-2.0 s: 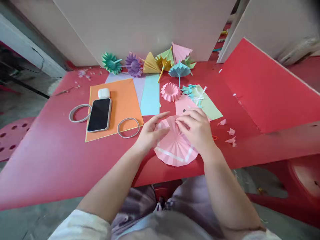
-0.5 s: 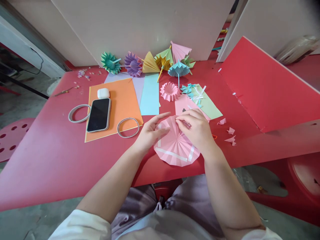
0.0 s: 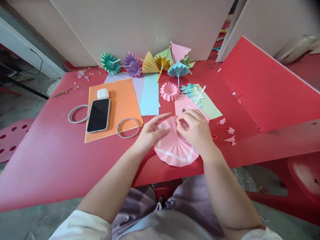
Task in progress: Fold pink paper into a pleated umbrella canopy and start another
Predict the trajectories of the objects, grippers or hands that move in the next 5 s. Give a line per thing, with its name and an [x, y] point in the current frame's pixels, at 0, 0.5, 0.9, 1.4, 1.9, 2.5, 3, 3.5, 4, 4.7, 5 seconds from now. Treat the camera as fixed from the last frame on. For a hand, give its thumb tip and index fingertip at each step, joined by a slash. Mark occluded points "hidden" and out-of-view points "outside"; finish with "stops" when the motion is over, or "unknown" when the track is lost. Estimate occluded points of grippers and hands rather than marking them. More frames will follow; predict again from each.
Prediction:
pink pleated paper disc with tape strips: [177, 141] [175, 140] [175, 141] [176, 141] [177, 141] [163, 139] [163, 134] [160, 135] [160, 137] [160, 134] [163, 134]
pink pleated paper rosette with spiky edge: [170, 92] [170, 92] [170, 92] [170, 92] [170, 92] [170, 92] [169, 92] [174, 107] [162, 127] [169, 137] [171, 136]
left hand: [171, 129]/[172, 114] [170, 129]/[171, 114] [170, 129]/[171, 115] [170, 128]/[170, 116] [172, 129]/[172, 118] [154, 122]/[154, 117] [152, 123]/[152, 113] [145, 115]/[149, 113] [152, 123]/[151, 113] [146, 119]/[147, 112] [152, 125]/[151, 113]
right hand: [182, 120]/[179, 125] [178, 120]/[177, 122] [181, 119]/[180, 124] [190, 114]/[190, 116] [183, 123]/[179, 112] [183, 95]/[180, 93] [166, 84]/[168, 80] [171, 93]/[167, 95] [166, 114]/[167, 108] [168, 125]/[165, 127] [169, 123]/[168, 126]

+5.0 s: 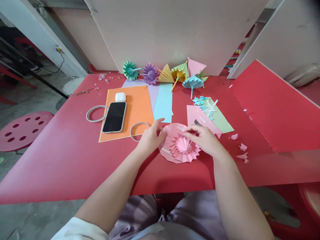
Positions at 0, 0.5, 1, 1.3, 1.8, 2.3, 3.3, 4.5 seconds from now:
pink pleated paper disc with tape strips: [175, 142] [180, 147] [182, 147] [180, 146] [180, 147] [178, 150] [185, 153] [188, 152]
pink pleated paper rosette with spiky edge: [185, 145] [182, 145] [190, 149] [201, 155] [185, 150] [184, 149] [203, 154] [190, 152]
left hand: [166, 132]/[165, 120] [172, 132]/[175, 127] [176, 137]/[175, 128] [177, 135]/[177, 128] [175, 131]/[178, 132] [175, 132]/[176, 130] [183, 143]/[183, 136] [178, 146]/[186, 135]
right hand: [184, 133]/[183, 135] [182, 132]/[181, 134] [186, 134]/[186, 136] [194, 136]/[194, 138] [183, 134]/[184, 138] [183, 133]/[184, 136] [199, 132]/[198, 133] [188, 135]/[187, 138]

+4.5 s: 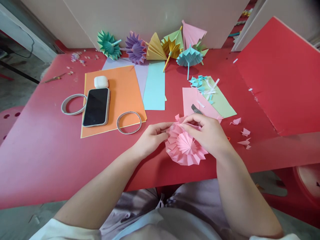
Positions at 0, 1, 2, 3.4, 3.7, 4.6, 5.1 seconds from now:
pink pleated paper rosette with spiky edge: [186, 143] [185, 141] [184, 142] [179, 142] [179, 142] stops
left hand: [171, 137]/[181, 123] [172, 133]/[179, 124] [173, 132]/[180, 123] [174, 128]/[173, 129] [174, 127]/[173, 129] [175, 130]/[178, 126] [176, 132]/[177, 126]

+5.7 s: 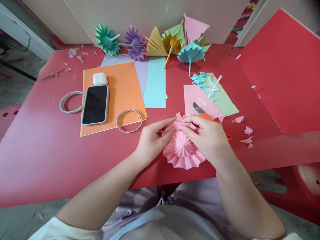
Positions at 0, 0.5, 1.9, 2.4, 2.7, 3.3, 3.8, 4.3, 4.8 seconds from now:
left hand: [176, 129]/[176, 119] [177, 131]/[180, 120] [179, 131]/[179, 126] [175, 127]/[172, 129] [177, 128]/[177, 126] [175, 126]/[178, 126] [174, 126]/[177, 126] [177, 129]/[176, 116] [174, 128]/[174, 117]

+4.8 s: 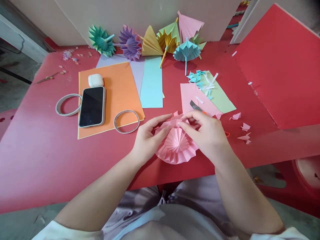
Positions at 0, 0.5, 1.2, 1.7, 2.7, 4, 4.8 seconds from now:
pink pleated paper disc with tape strips: [177, 141] [177, 142] [178, 144] [191, 136] [199, 140] [198, 140] [196, 139]
pink pleated paper rosette with spiky edge: [178, 139] [177, 139] [180, 140] [184, 151] [182, 162] [183, 162] [183, 158]
left hand: [171, 127]/[171, 116] [172, 129]/[176, 121] [172, 129]/[172, 127] [169, 136]/[173, 135] [168, 142]/[174, 137] [171, 142]/[176, 136] [171, 137]/[174, 133]
right hand: [181, 123]/[181, 122] [180, 124]/[179, 125] [180, 125]/[180, 132] [192, 135]/[182, 138] [195, 134]/[186, 138] [194, 133]/[185, 136] [196, 132]/[188, 138]

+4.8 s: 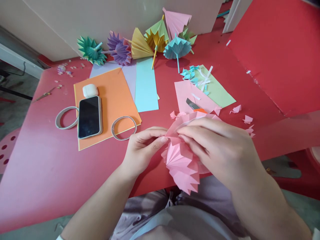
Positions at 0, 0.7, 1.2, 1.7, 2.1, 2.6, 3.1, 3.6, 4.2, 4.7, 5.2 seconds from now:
pink pleated paper disc with tape strips: [193, 140] [192, 149] [193, 149] [192, 150] [187, 149] [190, 143] [185, 139] [179, 136] [172, 139] [172, 142] [172, 143]
pink pleated paper rosette with spiky edge: [181, 162] [175, 170] [176, 172] [174, 172] [181, 163] [180, 158] [177, 151] [176, 145] [169, 139] stops
white tape backing strip: hidden [188, 124] [187, 124] [184, 132] [187, 130] [212, 125] [211, 98] hidden hidden hidden hidden
left hand: [166, 140]/[169, 136] [167, 143]/[163, 131] [166, 146]/[165, 132] [168, 144]/[164, 132] [165, 143]/[161, 131] [164, 140]/[160, 130] [161, 135]/[157, 126] [161, 132]/[157, 123] [160, 129]/[156, 121] [160, 130]/[159, 123] [160, 131]/[160, 124]
right hand: [191, 132]/[184, 140] [191, 136]/[179, 140] [193, 136]/[179, 138] [189, 135]/[185, 142] [199, 130]/[196, 135] [220, 120]/[221, 123] [218, 99]/[215, 99] [224, 98]/[218, 90] [177, 128]/[176, 128] stops

